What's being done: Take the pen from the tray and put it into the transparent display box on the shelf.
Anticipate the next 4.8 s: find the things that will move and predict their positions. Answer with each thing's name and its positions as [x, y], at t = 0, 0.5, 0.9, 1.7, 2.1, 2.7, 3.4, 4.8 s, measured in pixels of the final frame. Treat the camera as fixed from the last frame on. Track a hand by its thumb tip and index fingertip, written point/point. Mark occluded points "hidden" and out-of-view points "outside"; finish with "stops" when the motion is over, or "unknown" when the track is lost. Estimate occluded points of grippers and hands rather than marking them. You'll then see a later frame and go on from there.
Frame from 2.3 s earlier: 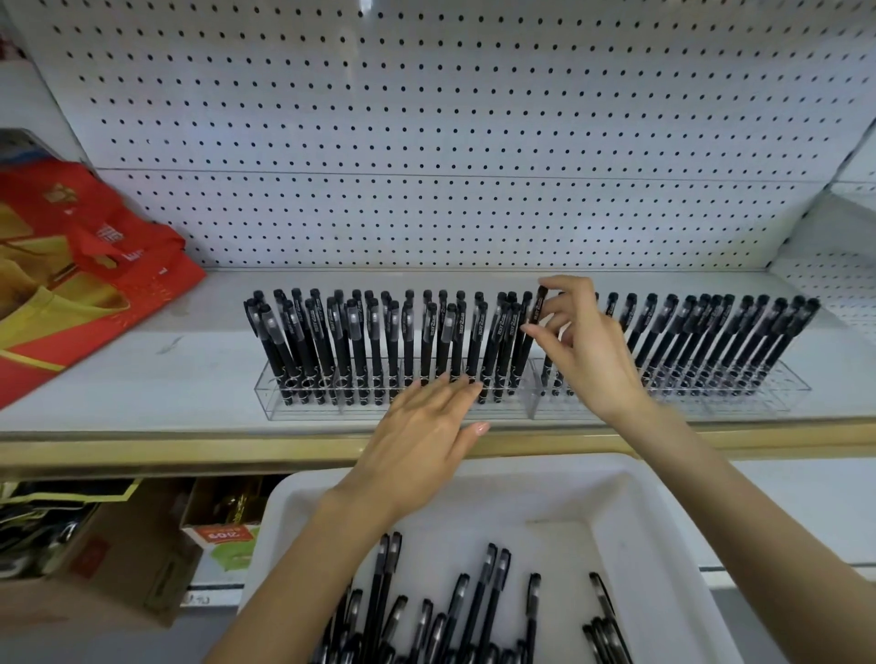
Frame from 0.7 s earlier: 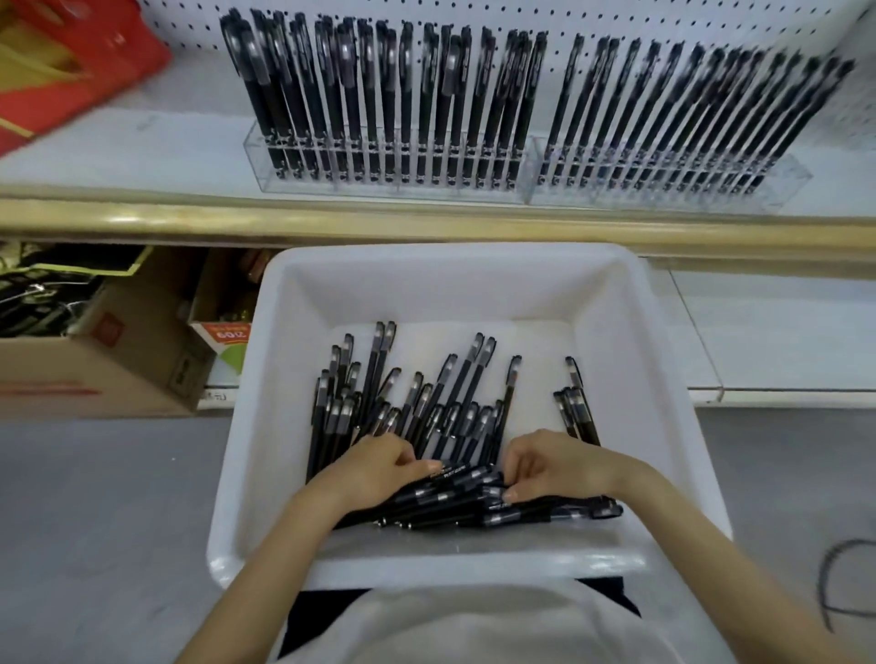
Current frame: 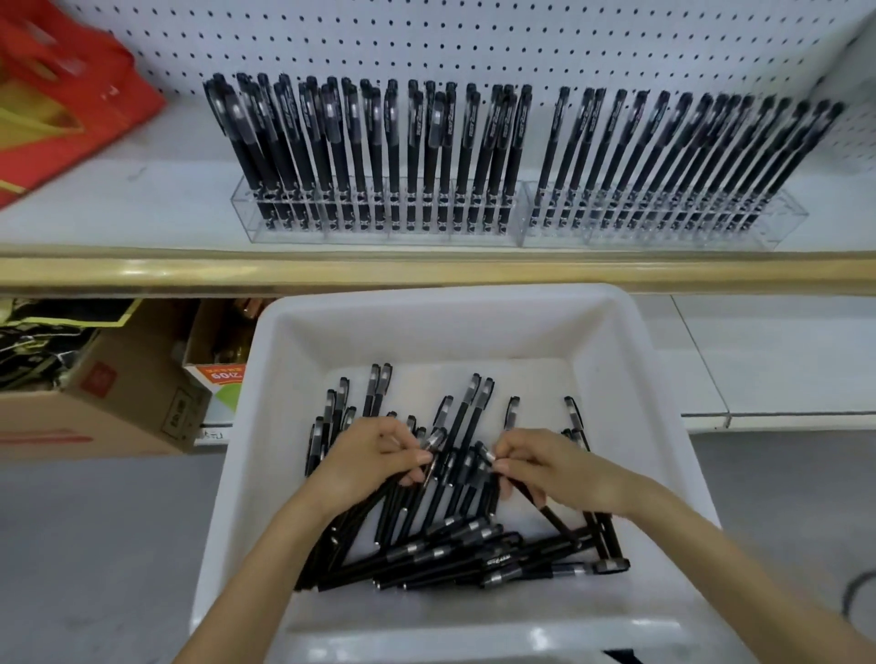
black gel pen: [527, 493] [533, 278] [598, 186] [583, 127] [571, 140] [553, 164] stops
black gel pen: [390, 482] [465, 287] [491, 241] [469, 238] [466, 240] [469, 248] [505, 245] [576, 160]
left hand: [428, 455]/[418, 458] [502, 258]/[490, 247] [524, 195]/[516, 186] [492, 183]/[484, 161] [489, 184]/[483, 165] [489, 191]/[490, 173] [528, 194]/[523, 186] [545, 238]/[538, 182]
right hand: [492, 463]/[499, 476] [525, 258]/[534, 240] [609, 155]/[598, 160] [583, 96]/[628, 37] [567, 115]/[604, 67] [567, 137]/[572, 88] [541, 165]/[533, 166] [595, 107]/[606, 91]

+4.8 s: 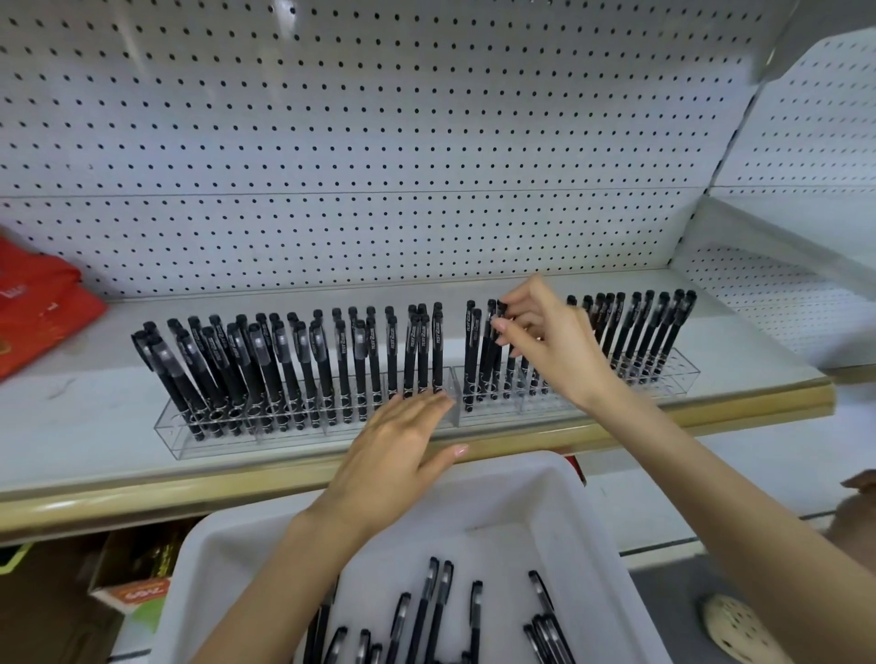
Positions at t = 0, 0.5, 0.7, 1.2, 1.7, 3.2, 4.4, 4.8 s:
black gel pen: hidden hidden hidden hidden hidden outside [578, 379] [549, 325]
black gel pen: hidden hidden hidden hidden hidden outside [466, 436] [475, 428]
left hand: [471, 439]/[460, 378] [471, 442]/[461, 382] [473, 449]/[463, 384] [454, 523]/[449, 452] outside outside [469, 390]/[472, 403] [483, 382]/[472, 400]
right hand: [496, 319]/[504, 303] [498, 322]/[495, 313] [506, 322]/[498, 306] [491, 428]/[479, 395] outside/[483, 630] outside [556, 344]/[578, 296] [529, 308]/[553, 268]

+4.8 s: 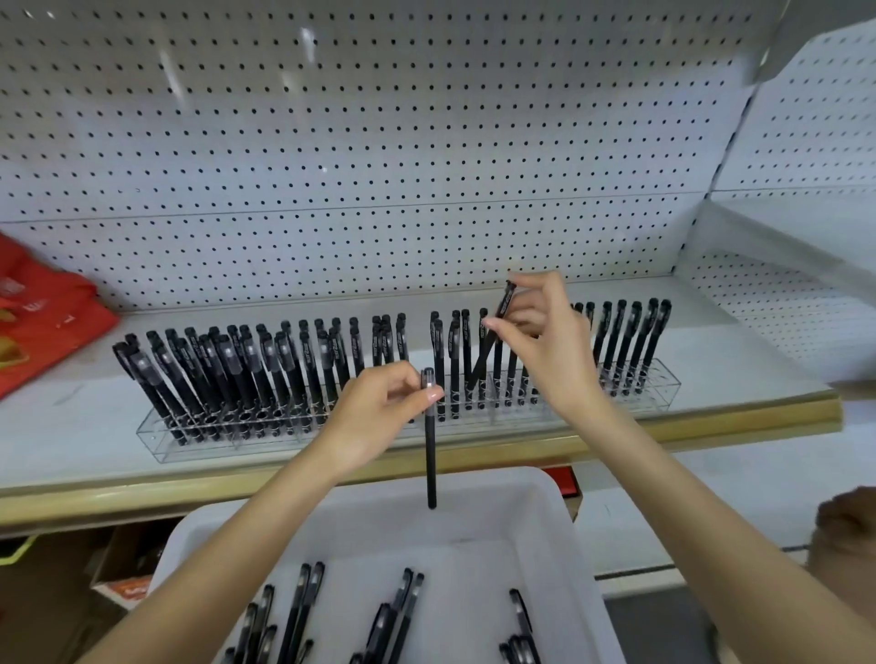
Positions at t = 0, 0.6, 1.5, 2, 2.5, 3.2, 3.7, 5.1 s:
black gel pen: [490, 337] [476, 365] stops
black gel pen: [430, 438] [429, 449] [461, 424] [464, 437] [509, 345] [495, 358] [486, 361] [486, 361]
left hand: [440, 393]/[427, 411] [442, 405]/[419, 421] [437, 369]/[447, 374] [429, 371]/[447, 380] [434, 416]/[438, 380] [447, 438]/[446, 387] [449, 448]/[444, 387] outside
right hand: [485, 320]/[508, 280] [472, 359]/[477, 322] [461, 386]/[455, 382] [438, 420]/[446, 426] [502, 324]/[514, 268] [491, 341]/[501, 297] [487, 355]/[486, 298] outside

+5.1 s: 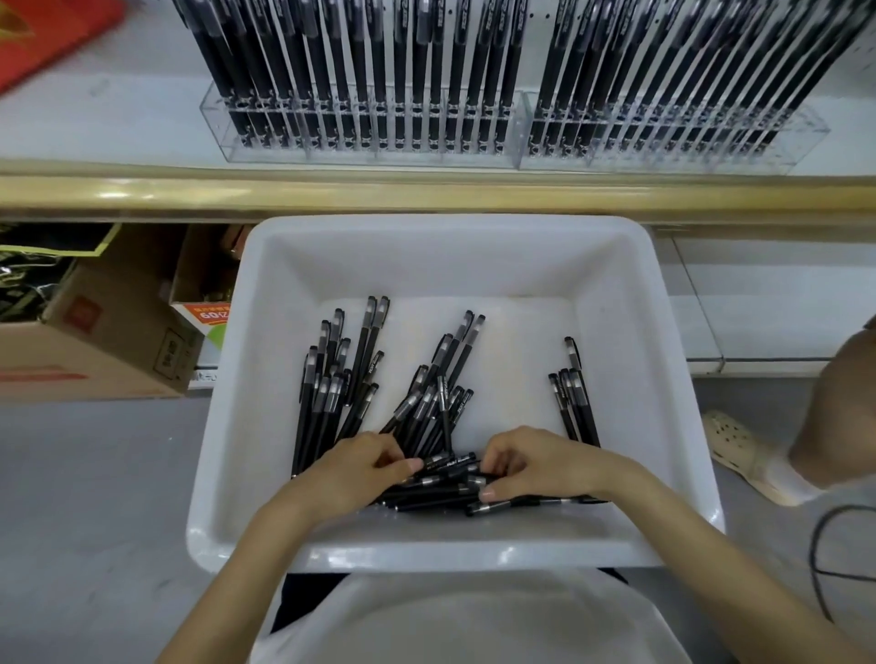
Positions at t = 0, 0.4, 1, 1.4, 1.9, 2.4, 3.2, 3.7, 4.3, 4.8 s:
black gel pen: hidden [525, 478] [521, 458] [557, 298] [714, 1] [665, 27] [626, 72] stops
black gel pen: hidden [369, 486] [364, 450] [452, 278] [550, 75] [545, 83] [565, 94] [607, 111] [694, 63] [712, 11]
left hand: [421, 461]/[407, 473] [407, 495]/[404, 483] [410, 425]/[415, 427] [493, 246]/[481, 232] outside outside [563, 7]/[568, 6] outside [586, 96]/[583, 71] [568, 147]/[568, 87]
right hand: [478, 494]/[479, 476] [486, 483]/[485, 479] [482, 456]/[488, 458] [562, 264]/[558, 275] outside outside [691, 4]/outside [616, 45]/[601, 58] [712, 9]/outside outside

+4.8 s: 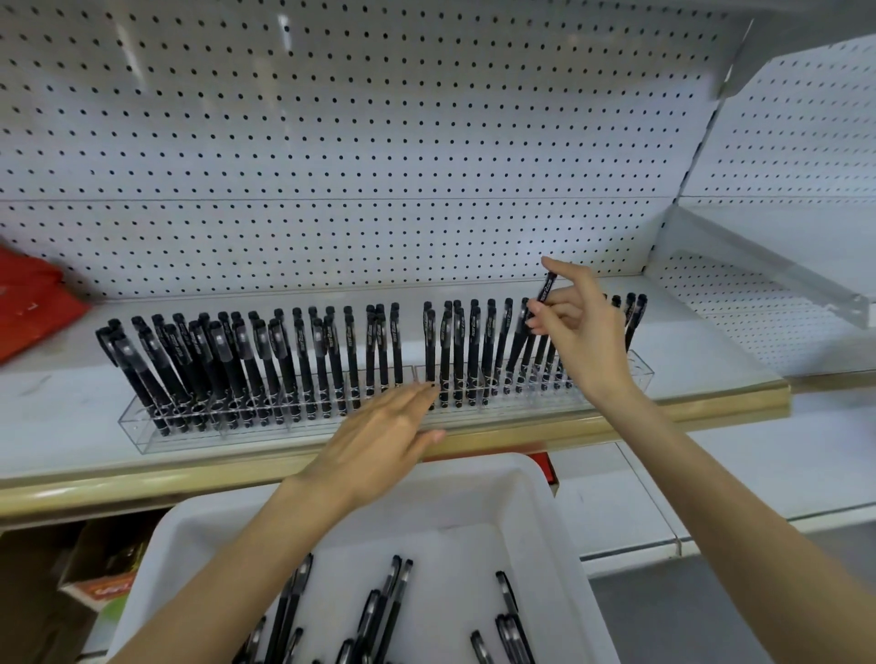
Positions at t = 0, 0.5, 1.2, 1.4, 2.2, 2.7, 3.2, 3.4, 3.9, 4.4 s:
black gel pen: [528, 326] [508, 353] stops
black gel pen: hidden hidden hidden hidden hidden outside outside outside [476, 507] [550, 310]
black gel pen: hidden hidden hidden hidden hidden outside outside outside [410, 489] [456, 411]
left hand: [445, 427]/[440, 373] [451, 429]/[441, 370] [445, 484]/[449, 419] [396, 588]/[395, 510] outside outside outside outside [428, 496]/[431, 483] [477, 394]/[479, 390]
right hand: [534, 302]/[545, 260] [510, 331]/[510, 293] [508, 350]/[510, 295] [466, 475]/[452, 426] outside outside outside outside [494, 498]/[480, 479] [566, 284]/[583, 263]

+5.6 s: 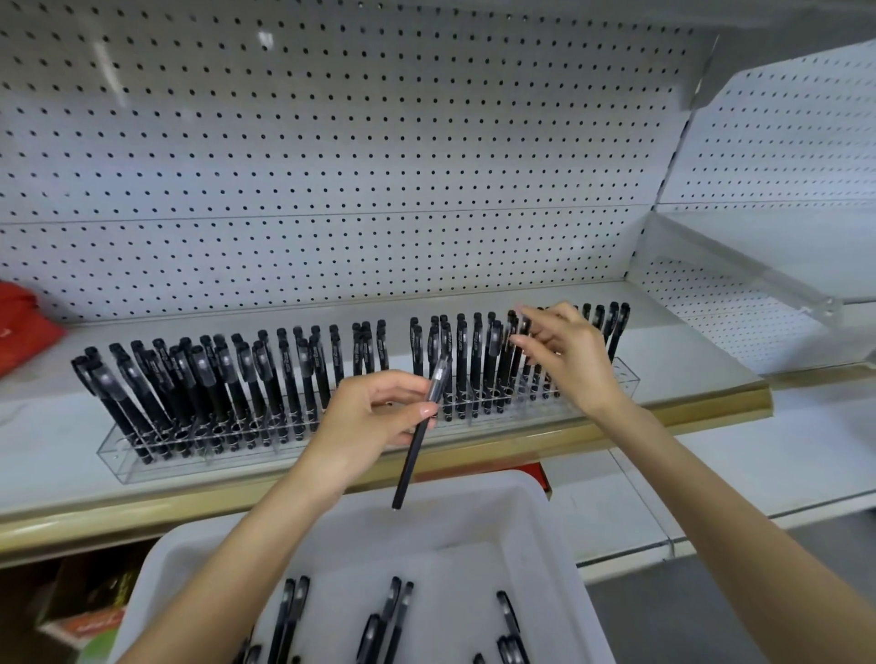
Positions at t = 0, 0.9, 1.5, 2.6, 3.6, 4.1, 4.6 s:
black gel pen: [420, 434] [529, 366] [539, 337] [517, 363] stops
left hand: [434, 407]/[438, 389] [464, 394]/[474, 394] [466, 434]/[458, 389] [441, 509]/[444, 458] outside outside outside
right hand: [515, 337]/[517, 298] [547, 323]/[543, 313] [549, 308]/[565, 292] [515, 401]/[511, 355] outside outside outside

